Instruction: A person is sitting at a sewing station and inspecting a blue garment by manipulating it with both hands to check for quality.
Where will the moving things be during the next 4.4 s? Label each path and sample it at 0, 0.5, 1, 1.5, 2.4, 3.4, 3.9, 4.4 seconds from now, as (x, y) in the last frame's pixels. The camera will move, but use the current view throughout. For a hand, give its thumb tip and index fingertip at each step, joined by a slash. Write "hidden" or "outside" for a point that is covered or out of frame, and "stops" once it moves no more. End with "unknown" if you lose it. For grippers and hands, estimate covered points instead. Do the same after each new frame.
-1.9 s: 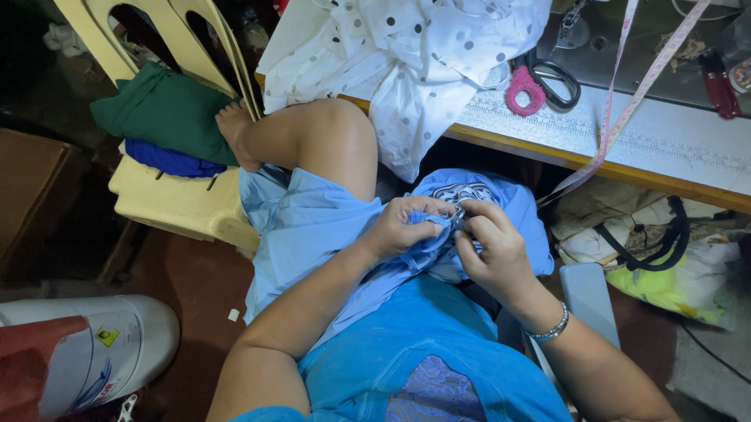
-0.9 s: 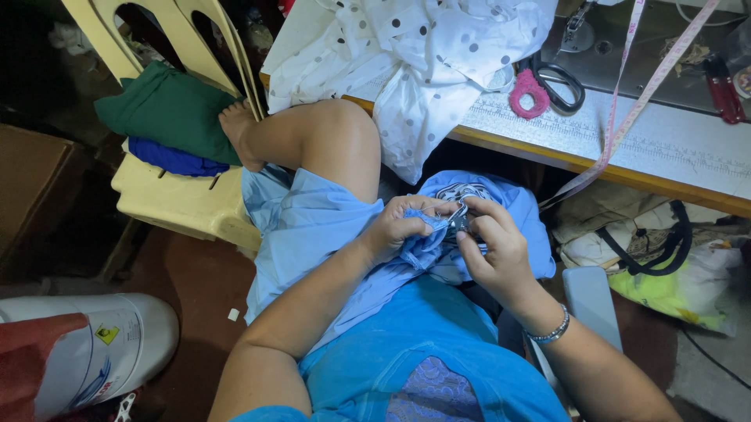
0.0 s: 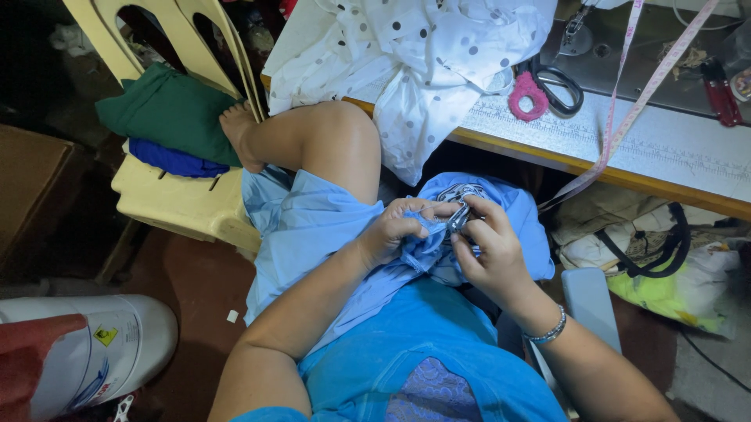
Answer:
black and white patterned fabric band: (462, 205) (454, 217) (459, 220) (454, 220) (453, 208) (455, 206) stops
small metal razor blade: hidden (460, 225) (470, 208) (467, 211) (460, 218) (459, 216) (452, 222) hidden
left hand: (428, 231)/(425, 230) (422, 213)/(419, 211) (450, 241)/(439, 220) (414, 233)/(461, 219) (429, 224)/(449, 211) (438, 221)/(433, 222) (438, 225)/(431, 227) (437, 227)/(430, 227)
right hand: (456, 232)/(464, 236) (455, 231)/(471, 238) (467, 212)/(477, 226) (465, 215)/(469, 224) (455, 226)/(462, 242) (458, 221)/(472, 233) (450, 226)/(460, 239) (445, 227)/(456, 234)

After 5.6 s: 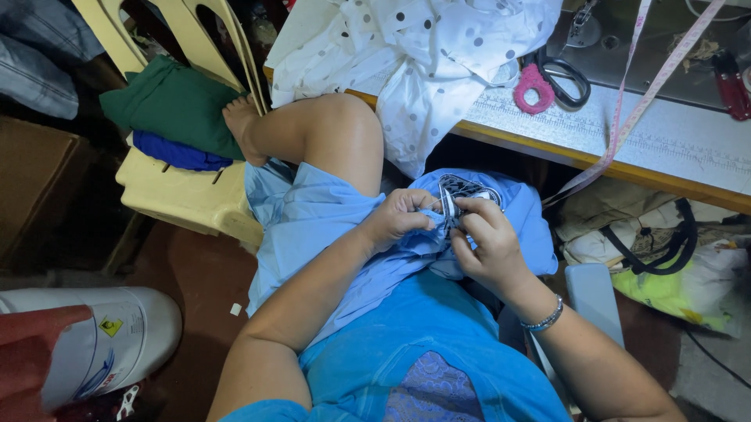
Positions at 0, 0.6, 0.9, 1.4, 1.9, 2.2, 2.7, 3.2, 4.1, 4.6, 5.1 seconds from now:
left hand: (433, 226)/(425, 225) (431, 227)/(421, 224) (429, 228)/(417, 224) (427, 228)/(413, 223) (437, 211)/(425, 210) (447, 219)/(440, 196) (441, 219)/(452, 213) (432, 210)/(452, 193) (446, 213)/(440, 212) (441, 213)/(433, 215) (439, 220)/(436, 218)
right hand: (455, 224)/(462, 233) (454, 224)/(461, 233) (458, 222)/(463, 231) (455, 223)/(464, 232) (463, 215)/(474, 221) (466, 212)/(477, 219) (465, 212)/(475, 219) (466, 218)/(478, 228) (463, 215)/(472, 223) (457, 219)/(468, 232) (454, 219)/(463, 227)

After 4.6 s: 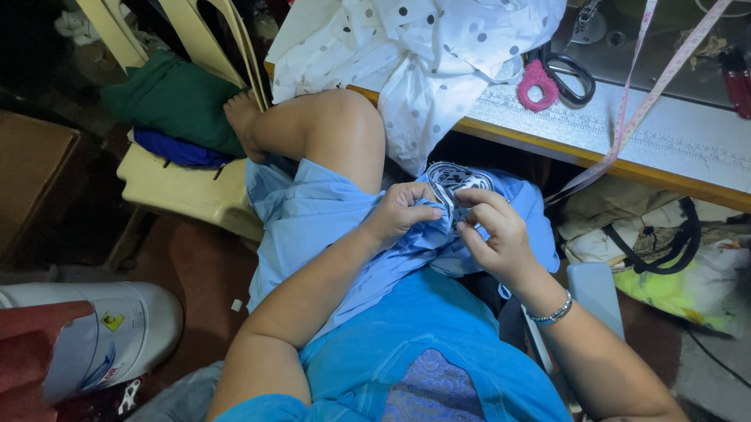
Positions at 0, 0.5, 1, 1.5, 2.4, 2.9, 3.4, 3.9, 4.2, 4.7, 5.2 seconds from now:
black and white patterned fabric band: (455, 188) (459, 188) (458, 187) (458, 188) (460, 187) (463, 188) (460, 198) (477, 201) stops
loose pale thread: hidden hidden hidden hidden hidden hidden hidden hidden hidden (298, 141) (254, 148)
left hand: (443, 211)/(435, 212) (442, 218)/(438, 216) (439, 219)/(436, 217) (439, 221)/(435, 221) (436, 223)/(430, 223) (435, 224)/(428, 222) (427, 212)/(424, 212) (454, 242)/(460, 243) (428, 196)/(442, 207) (252, 146)/(288, 149) (234, 175)/(235, 164)
right hand: (459, 217)/(471, 230) (457, 216)/(465, 225) (456, 216)/(463, 224) (459, 218)/(467, 226) (460, 219)/(469, 228) (459, 222)/(469, 232) (461, 211)/(473, 223) (490, 197)/(497, 209) (495, 195)/(503, 204) (502, 191)/(508, 197) (507, 187)/(509, 193)

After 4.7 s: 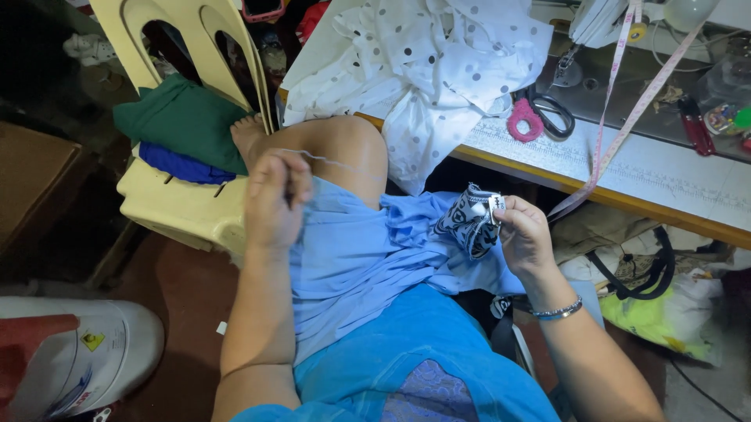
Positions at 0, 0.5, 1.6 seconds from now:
black and white patterned fabric band: (472, 222) (473, 219) (519, 103)
loose pale thread: (312, 157) (268, 163) hidden
left hand: (271, 159)/(302, 164) (248, 187)/(249, 177) (312, 199)/(316, 210)
right hand: (494, 212)/(500, 218) (499, 209)/(502, 214) (559, 132)/(571, 148)

